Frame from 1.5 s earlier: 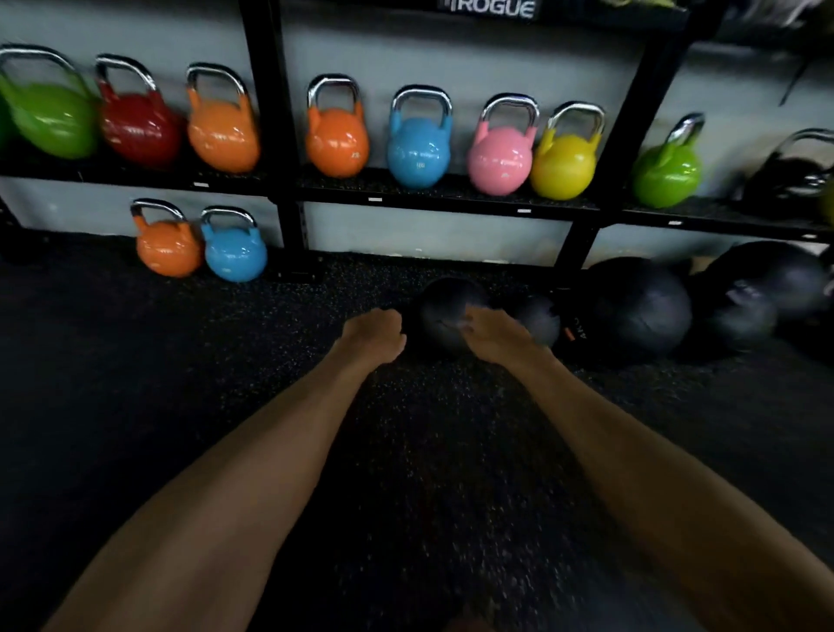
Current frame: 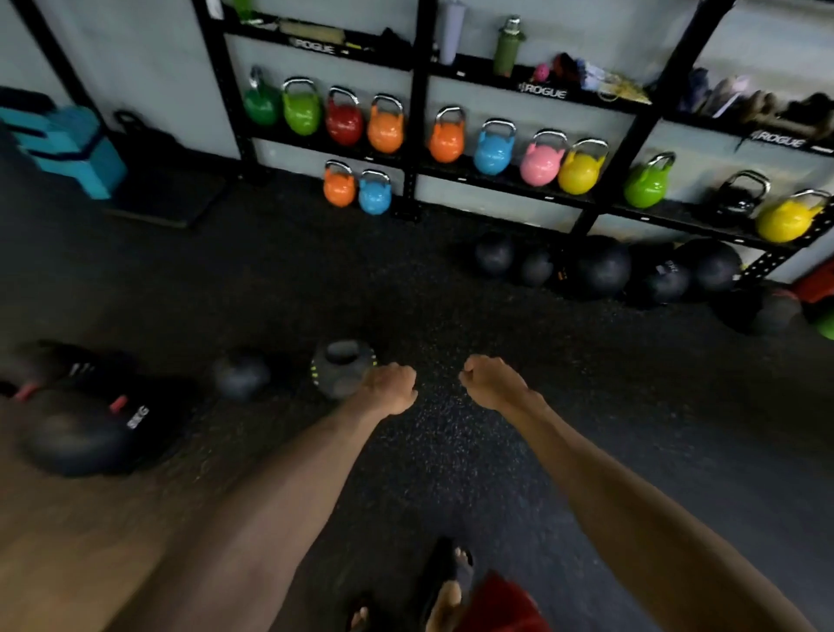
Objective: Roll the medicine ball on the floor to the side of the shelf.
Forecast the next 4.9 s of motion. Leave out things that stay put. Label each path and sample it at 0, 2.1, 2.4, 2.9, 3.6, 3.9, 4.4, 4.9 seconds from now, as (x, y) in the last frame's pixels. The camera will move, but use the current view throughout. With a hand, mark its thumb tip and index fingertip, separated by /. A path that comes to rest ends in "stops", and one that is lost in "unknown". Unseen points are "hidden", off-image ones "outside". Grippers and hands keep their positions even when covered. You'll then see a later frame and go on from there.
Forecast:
8KG handled medicine ball with white handprints: hidden outside outside outside outside outside outside (228, 606)
left hand: (411, 393)/(399, 393) outside outside outside outside outside outside/(162, 618) (218, 588)/(215, 555)
right hand: (459, 375)/(467, 382) outside outside outside outside outside outside (228, 606)/(263, 588)

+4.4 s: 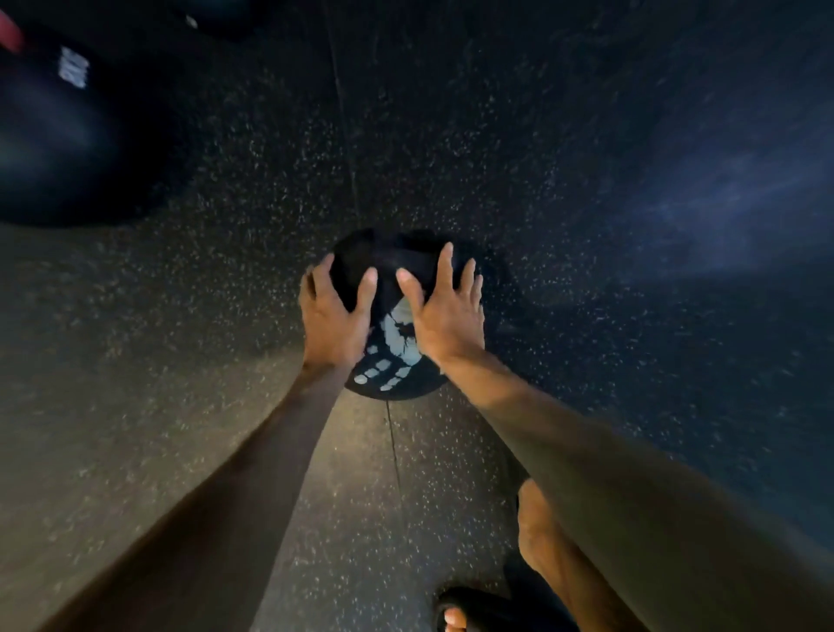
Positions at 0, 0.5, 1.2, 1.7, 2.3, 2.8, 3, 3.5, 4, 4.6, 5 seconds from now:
8KG handled medicine ball with white handprints: (397, 314) (429, 206) (465, 100) (468, 36) outside outside outside outside outside outside outside
left hand: (377, 279)/(332, 255) (397, 179)/(356, 146) (439, 82)/(425, 31) (487, 14)/outside outside outside outside outside outside outside outside
right hand: (407, 262)/(453, 241) (434, 189)/(474, 157) (504, 91)/(520, 61) outside outside outside outside outside outside outside outside

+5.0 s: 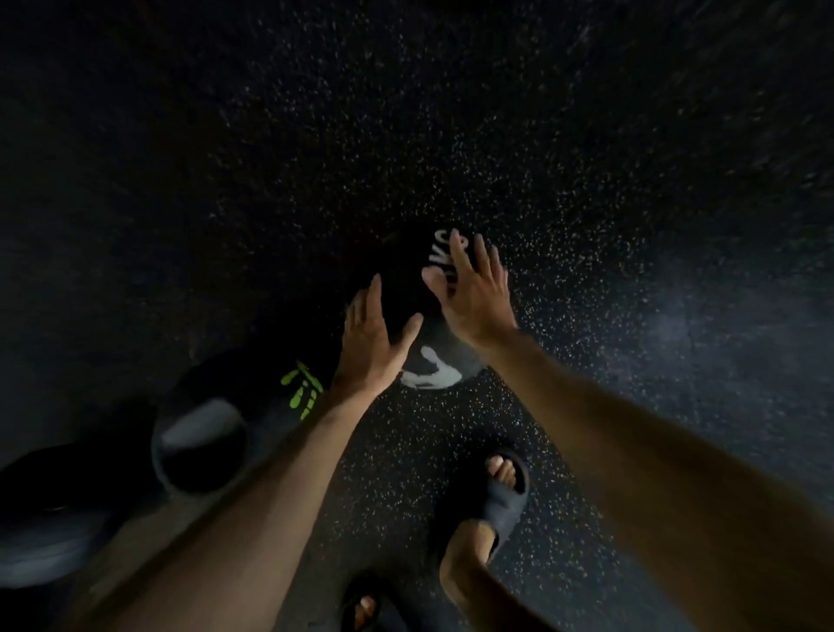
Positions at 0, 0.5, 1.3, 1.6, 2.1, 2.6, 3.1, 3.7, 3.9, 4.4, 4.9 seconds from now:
8KG handled medicine ball with white handprints: (427, 308) (425, 230) (408, 94) (408, 50) outside outside outside outside stops
handled medicine ball with green handprints: (235, 417) (235, 417) (235, 417) (235, 417) (235, 417) (235, 417) (235, 417) (235, 417) (235, 417) (235, 417) (256, 430)
left hand: (417, 311)/(377, 272) (402, 160)/(365, 162) outside outside outside outside outside outside outside (83, 261)/(99, 258) (194, 436)/(182, 394)
right hand: (430, 263)/(457, 229) (433, 221)/(458, 176) outside outside outside outside outside outside outside (171, 164)/(200, 189) (235, 447)/(287, 410)

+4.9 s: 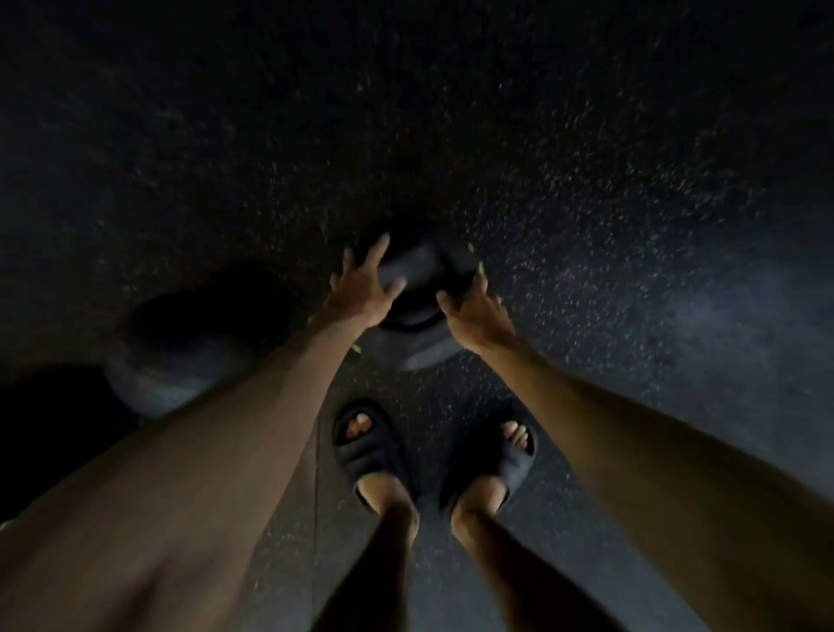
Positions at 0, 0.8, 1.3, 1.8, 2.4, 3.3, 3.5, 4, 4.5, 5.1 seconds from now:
handled medicine ball with green handprints: (414, 297) (351, 253) (344, 186) (361, 104) (376, 29) outside outside outside outside outside
left hand: (399, 276)/(381, 237) (310, 262)/(298, 264) (325, 195)/(281, 169) (328, 22)/(307, 34) outside outside outside outside outside outside
right hand: (441, 292)/(479, 270) (343, 227)/(373, 177) (357, 131)/(381, 108) (373, 39)/(388, 15) outside outside outside outside outside outside

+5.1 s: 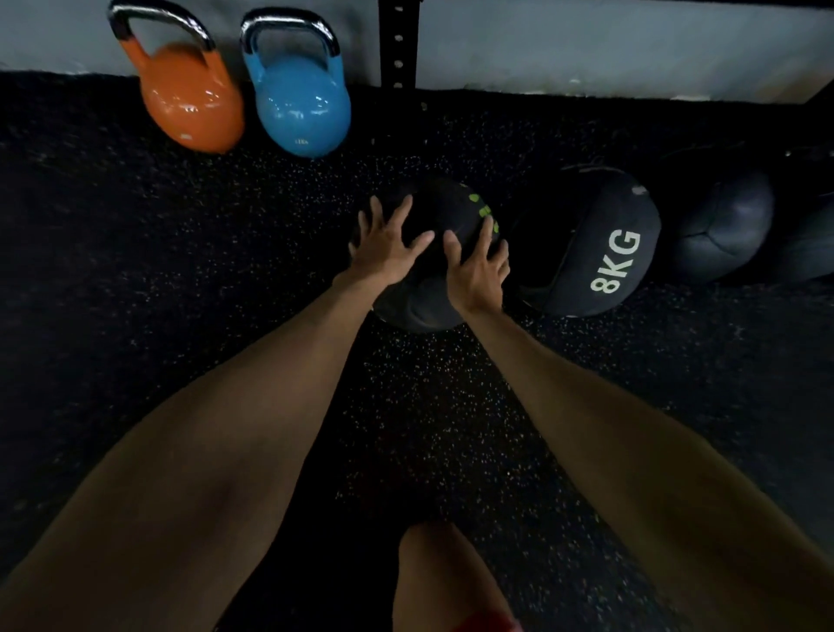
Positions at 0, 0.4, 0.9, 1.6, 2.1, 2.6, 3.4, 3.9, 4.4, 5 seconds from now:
small black ribbed slam ball: outside outside outside outside outside outside outside outside outside (144, 498)
left hand: (430, 245)/(410, 207) (295, 343)/(286, 332) (101, 519)/(103, 495) unknown
right hand: (449, 235)/(489, 222) (396, 288)/(410, 270) (154, 505)/(186, 481) unknown

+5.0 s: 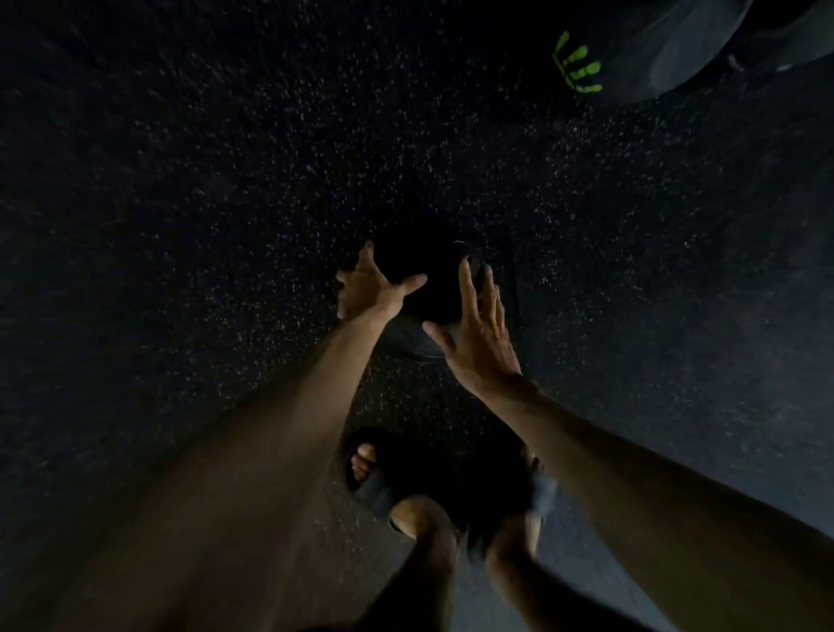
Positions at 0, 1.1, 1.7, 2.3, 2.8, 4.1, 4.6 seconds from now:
small black ribbed slam ball: (424, 293) (452, 130) (471, 46) (465, 57) (465, 57) hidden hidden
left hand: (421, 266)/(368, 241) (466, 104)/(412, 63) outside (432, 26)/(417, 4) outside outside outside
right hand: (426, 310)/(466, 255) (486, 46)/(514, 68) (508, 2)/outside (483, 24)/(474, 29) outside outside outside

